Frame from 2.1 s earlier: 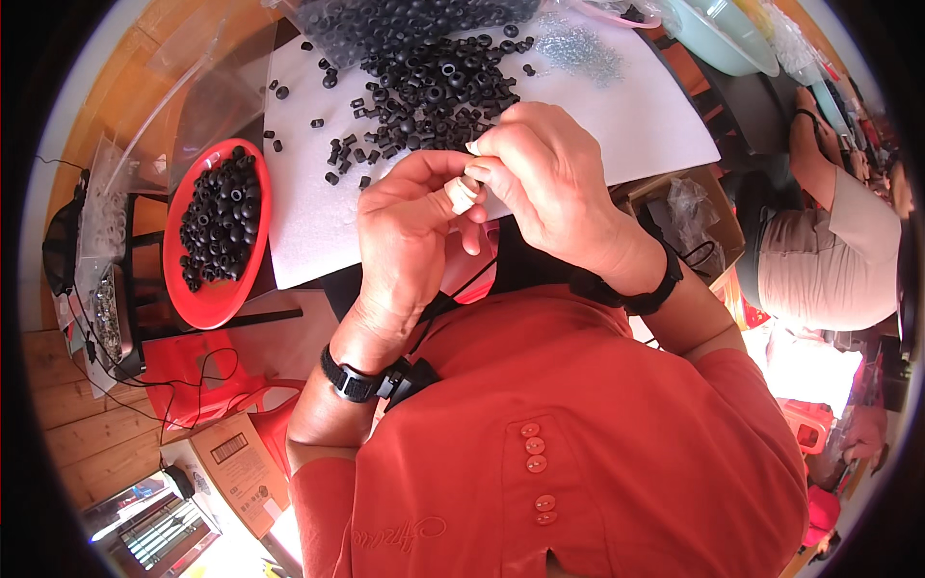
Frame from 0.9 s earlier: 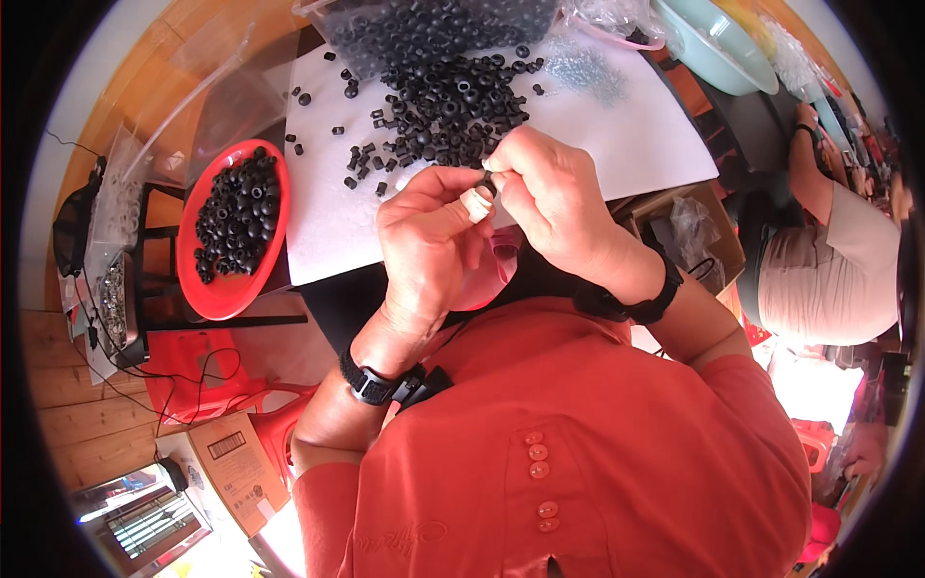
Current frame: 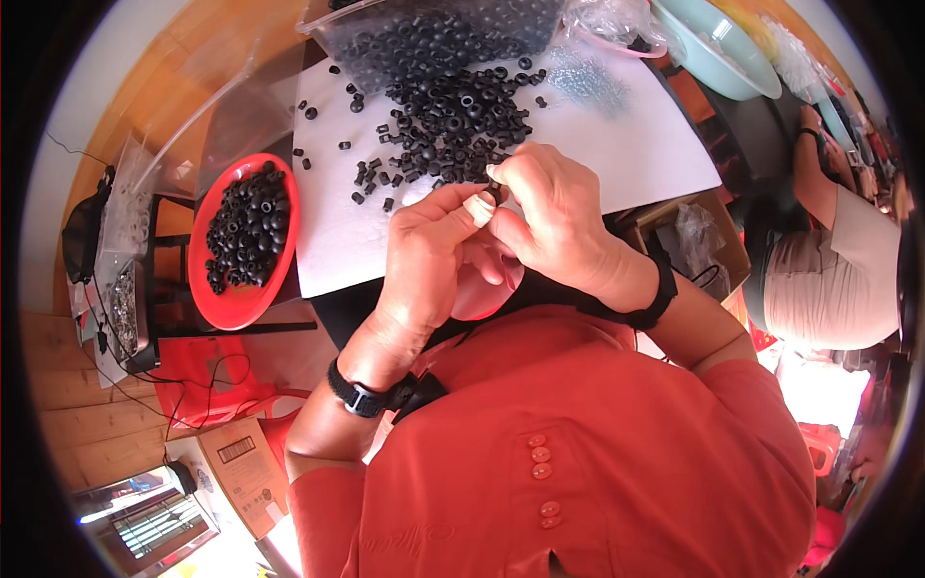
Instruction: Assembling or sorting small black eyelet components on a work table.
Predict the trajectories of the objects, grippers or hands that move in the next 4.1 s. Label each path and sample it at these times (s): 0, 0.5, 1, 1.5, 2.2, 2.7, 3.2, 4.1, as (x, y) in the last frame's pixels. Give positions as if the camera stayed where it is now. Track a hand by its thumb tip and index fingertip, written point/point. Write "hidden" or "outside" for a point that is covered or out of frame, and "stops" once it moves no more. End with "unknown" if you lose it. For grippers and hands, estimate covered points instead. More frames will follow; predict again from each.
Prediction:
round black bead shell: (357, 105) (357, 105) (357, 105) (345, 99) (338, 133) hidden hidden hidden
left hand: (483, 194)/(500, 198) (483, 199)/(495, 209) (251, 201)/(243, 174) (358, 113)/(338, 88) (350, 136)/(353, 122) (411, 108)/(411, 85) (449, 148)/(456, 108) (424, 209)/(434, 187)
right hand: (497, 201)/(510, 185) (486, 210)/(502, 211) (554, 151)/(557, 136) (544, 163)/(551, 154) (543, 169)/(551, 164) (538, 174)/(551, 169) (539, 178)/(541, 166) (461, 126)/(450, 124)

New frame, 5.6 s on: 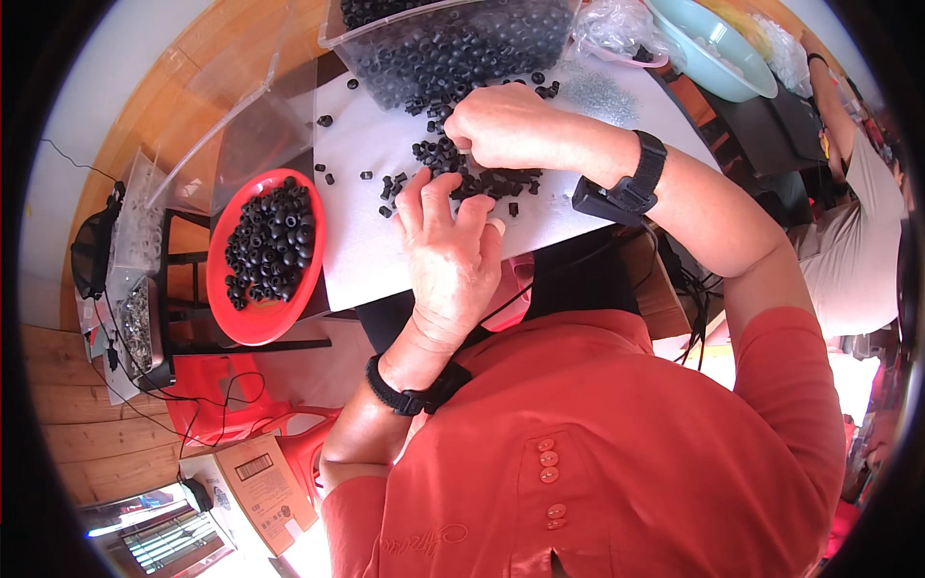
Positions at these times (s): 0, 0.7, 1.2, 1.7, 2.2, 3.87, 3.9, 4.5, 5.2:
tiny metal spring: hidden hidden hidden (524, 187) (523, 197) (565, 152) stops
left hand: (485, 226)/(486, 205) (520, 229)/(524, 215) (498, 209)/(510, 194) (513, 197)/(510, 188) (511, 196)/(516, 202) (455, 127)/(460, 115) (453, 127)/(458, 115) (462, 127)/(462, 119) (455, 131)/(455, 120)
right hand: (486, 145)/(475, 147) (485, 151)/(482, 151) (517, 138)/(522, 125) (540, 183)/(546, 174) (534, 205)/(530, 192) (571, 160)/(571, 149) stops

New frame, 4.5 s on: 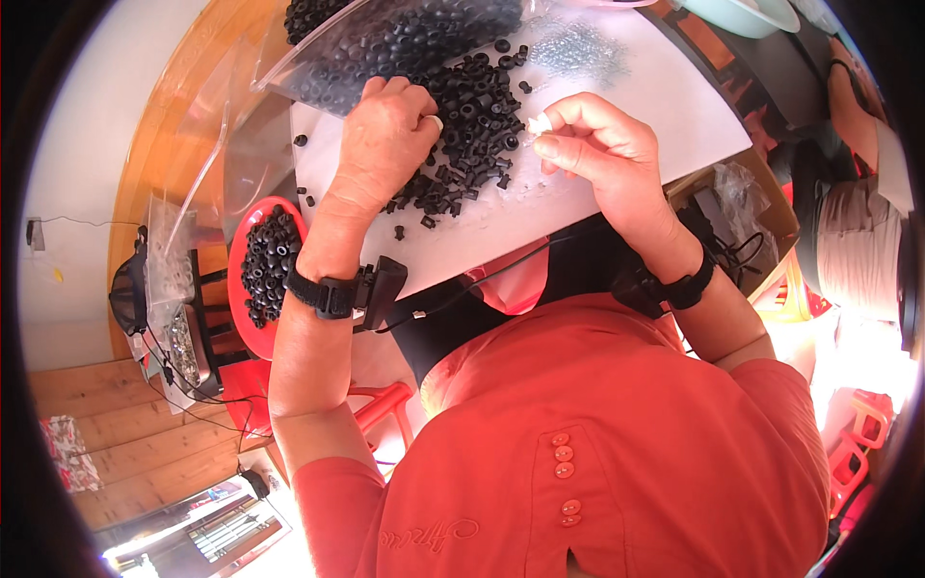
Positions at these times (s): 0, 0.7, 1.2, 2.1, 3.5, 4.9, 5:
round black bead shell: hidden (422, 127) (499, 216) (505, 229) (422, 257) (505, 188) (507, 188)
tiny metal spring: (529, 140) (527, 143) (521, 149) (509, 222) hidden hidden hidden
left hand: (429, 119)/(428, 110) (419, 128)/(416, 117) (482, 226)/(488, 212) (502, 240)/(486, 168) (412, 275)/(424, 258) (493, 194)/(507, 175) (498, 194)/(508, 174)
right hand: (538, 146)/(539, 132) (535, 150)/(537, 138) (531, 155)/(534, 137) (520, 225)/(521, 214) (548, 111)/(543, 102) (564, 129)/(554, 124) (567, 123)/(558, 121)

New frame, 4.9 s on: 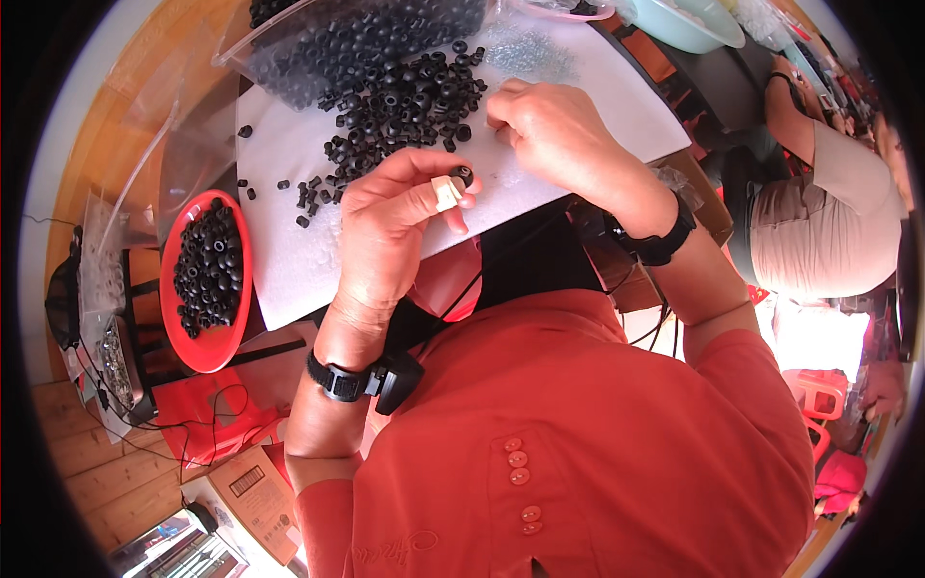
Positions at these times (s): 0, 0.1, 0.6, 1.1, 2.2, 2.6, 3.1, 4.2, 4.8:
round black bead shell: (461, 176) (463, 177) (481, 172) (473, 174) (466, 180) (460, 173) (466, 170) stops
small black cylindrical insert: hidden hidden hidden hidden hidden hidden (484, 141) (469, 156) (474, 163)
left hand: (451, 180)/(462, 165) (454, 182)/(463, 164) (472, 179)/(476, 159) (460, 179)/(471, 164) (450, 186)/(467, 171) (441, 181)/(457, 162) (449, 175)/(467, 153) (459, 174)/(471, 162) (459, 174)/(468, 165)
right hand: (514, 128)/(505, 123) (517, 123)/(508, 121) (523, 135)/(508, 125) (524, 126)/(517, 123) (502, 125)/(507, 119) (502, 129)/(503, 123) (489, 138)/(493, 133) (476, 160)/(474, 156) (491, 163)/(488, 158)

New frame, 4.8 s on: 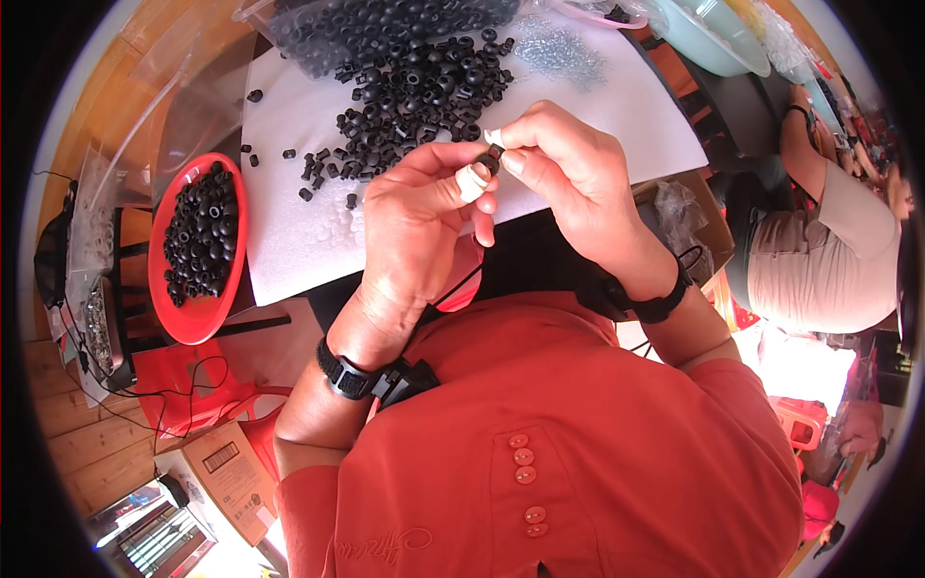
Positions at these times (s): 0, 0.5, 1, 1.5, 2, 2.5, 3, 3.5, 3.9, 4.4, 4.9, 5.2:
round black bead shell: (487, 165) (494, 169) (479, 172) (482, 169) (504, 181) (267, 174) hidden hidden hidden hidden hidden hidden
round black bead shell: hidden hidden hidden hidden hidden hidden (465, 134) (481, 144) (478, 185) (459, 172) (464, 175) (466, 177)
tiny metal spring: hidden hidden hidden hidden hidden hidden hidden hidden hidden (539, 98) (468, 162) (472, 166)
left hand: (477, 162)/(486, 153) (493, 172)/(492, 158) (471, 172)/(477, 159) (471, 169)/(480, 148) (498, 174)/(511, 179) (272, 191)/(271, 169) (433, 150)/(443, 131) (461, 155)/(470, 140) (470, 201)/(470, 184) (455, 175)/(461, 155) (462, 180)/(465, 162) (463, 186)/(465, 165)
right hand: (511, 155)/(510, 148) (515, 165)/(523, 157) (492, 166)/(504, 157) (490, 193)/(492, 160) (503, 186)/(522, 173) (501, 184)/(502, 138) (569, 89)/(574, 84) (548, 88)/(531, 79) (543, 92)/(537, 84) (553, 97)/(539, 91) (479, 163)/(485, 157) (481, 167)/(485, 157)

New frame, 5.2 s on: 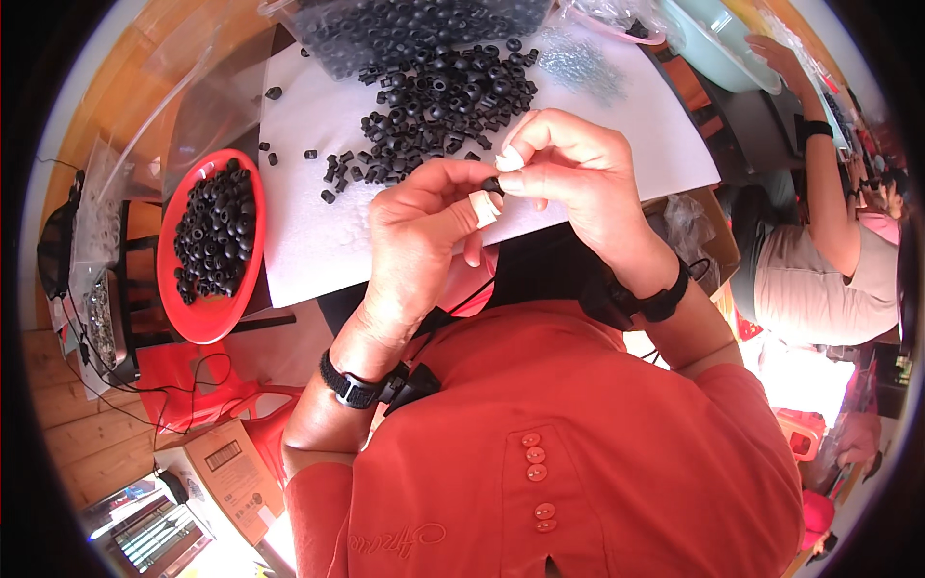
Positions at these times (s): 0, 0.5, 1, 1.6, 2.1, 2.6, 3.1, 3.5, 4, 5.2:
round black bead shell: (493, 186) (490, 184) (478, 182) (471, 181) (460, 184) (469, 183) (472, 186) (469, 185) hidden (482, 181)
small black cylindrical insert: hidden hidden hidden hidden hidden (541, 128) (548, 133) (537, 129) (518, 148) hidden
left hand: (490, 196)/(492, 175) (489, 188)/(489, 173) (470, 184)/(479, 167) (464, 188)/(473, 167) (450, 193)/(461, 166) (459, 193)/(469, 168) stops
right hand: (509, 178)/(514, 169) (510, 207)/(499, 169) (540, 133)/(531, 105) (525, 126)/(532, 119) (531, 138)/(529, 131) (563, 126)/(558, 120) (570, 122)/(561, 111) (556, 131)/(542, 121) (533, 153)/(524, 145) (542, 150)/(535, 140)

